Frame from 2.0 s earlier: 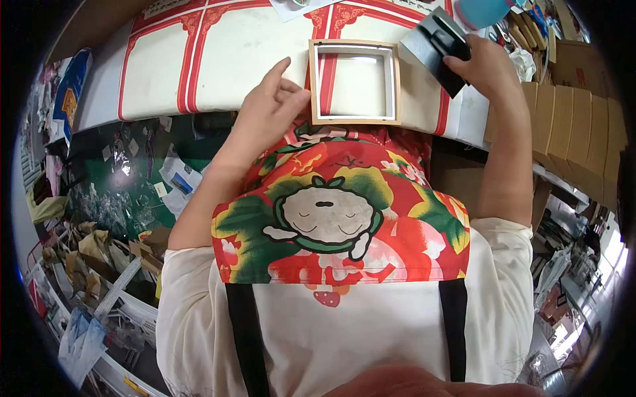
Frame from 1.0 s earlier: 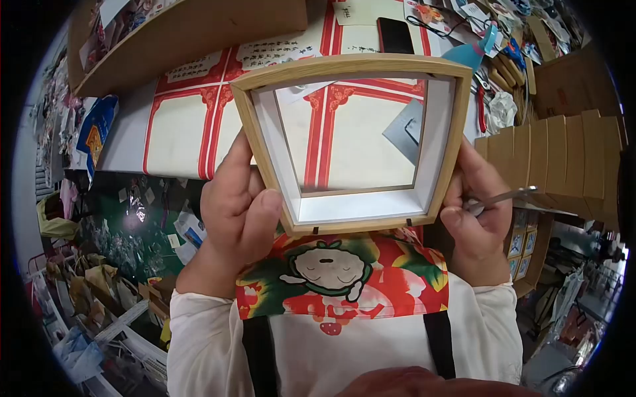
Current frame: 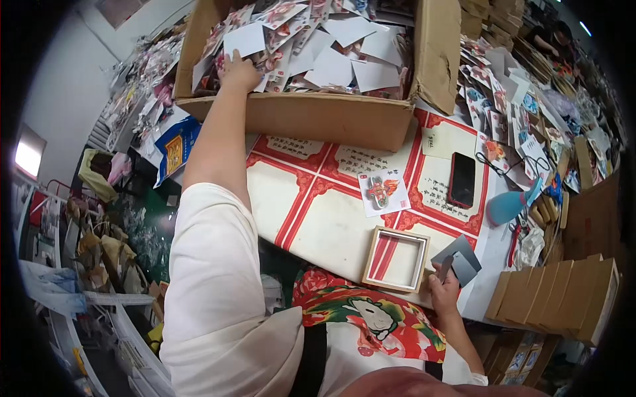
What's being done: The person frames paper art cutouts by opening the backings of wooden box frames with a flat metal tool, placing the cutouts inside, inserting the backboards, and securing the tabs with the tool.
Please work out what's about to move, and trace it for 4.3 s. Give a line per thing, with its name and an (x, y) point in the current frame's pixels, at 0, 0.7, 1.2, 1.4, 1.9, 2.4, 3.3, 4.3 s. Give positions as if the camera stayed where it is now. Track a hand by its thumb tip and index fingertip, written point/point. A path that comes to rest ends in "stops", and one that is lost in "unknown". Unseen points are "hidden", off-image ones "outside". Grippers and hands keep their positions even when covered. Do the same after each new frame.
black backboard with stand: (458, 261) (458, 261) (458, 261) (458, 261) (458, 261) (458, 261) (458, 261) (394, 266)
flat metal tool: (444, 271) (445, 270) (471, 262) (440, 264) (452, 253) (436, 241) (419, 252) (396, 250)
white card with blue kite cutout: (244, 40) (266, 42) (422, 241) (410, 273) (412, 262) (397, 261) (396, 263) hidden
left hand: (259, 74)/(248, 62) (223, 67)/(230, 46) (373, 222)/(385, 205) (402, 264)/(418, 260) (355, 255)/(361, 252) (368, 248)/(366, 244) (378, 253)/(380, 233) (370, 248)/(366, 228)
right hand: (430, 276)/(432, 266) (430, 275)/(430, 271) (457, 264)/(453, 253) (431, 268)/(419, 256) (441, 254)/(441, 258) (421, 253)/(426, 250) (411, 270)/(422, 240) (393, 268)/(408, 267)

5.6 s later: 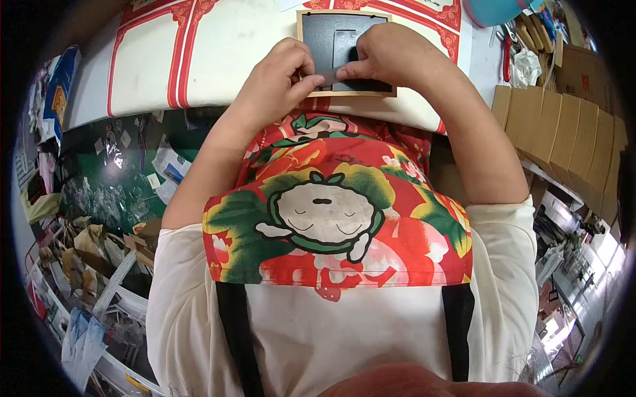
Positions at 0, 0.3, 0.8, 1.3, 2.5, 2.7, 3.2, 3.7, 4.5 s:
flat metal tool: (336, 75) (343, 60) (366, 79) (395, 77) (386, 23) (386, 28) (336, 10) (328, 20) (437, 70)
left hand: (317, 81)/(307, 70) (321, 76)/(309, 53) (329, 78)/(317, 20) (330, 71)/(325, 21) (359, 74)/(371, 42) (360, 73)/(368, 41) (332, 77)/(329, 43) (332, 78)/(331, 43) (388, 298)/(404, 272)
right hand: (340, 78)/(376, 66) (352, 64)/(376, 57) (379, 75)/(397, 71) (405, 78)/(421, 72) (416, 35)/(403, 18) (410, 46)/(396, 26) (364, 26)/(345, 6) (357, 45)/(340, 24) (426, 82)/(436, 60)

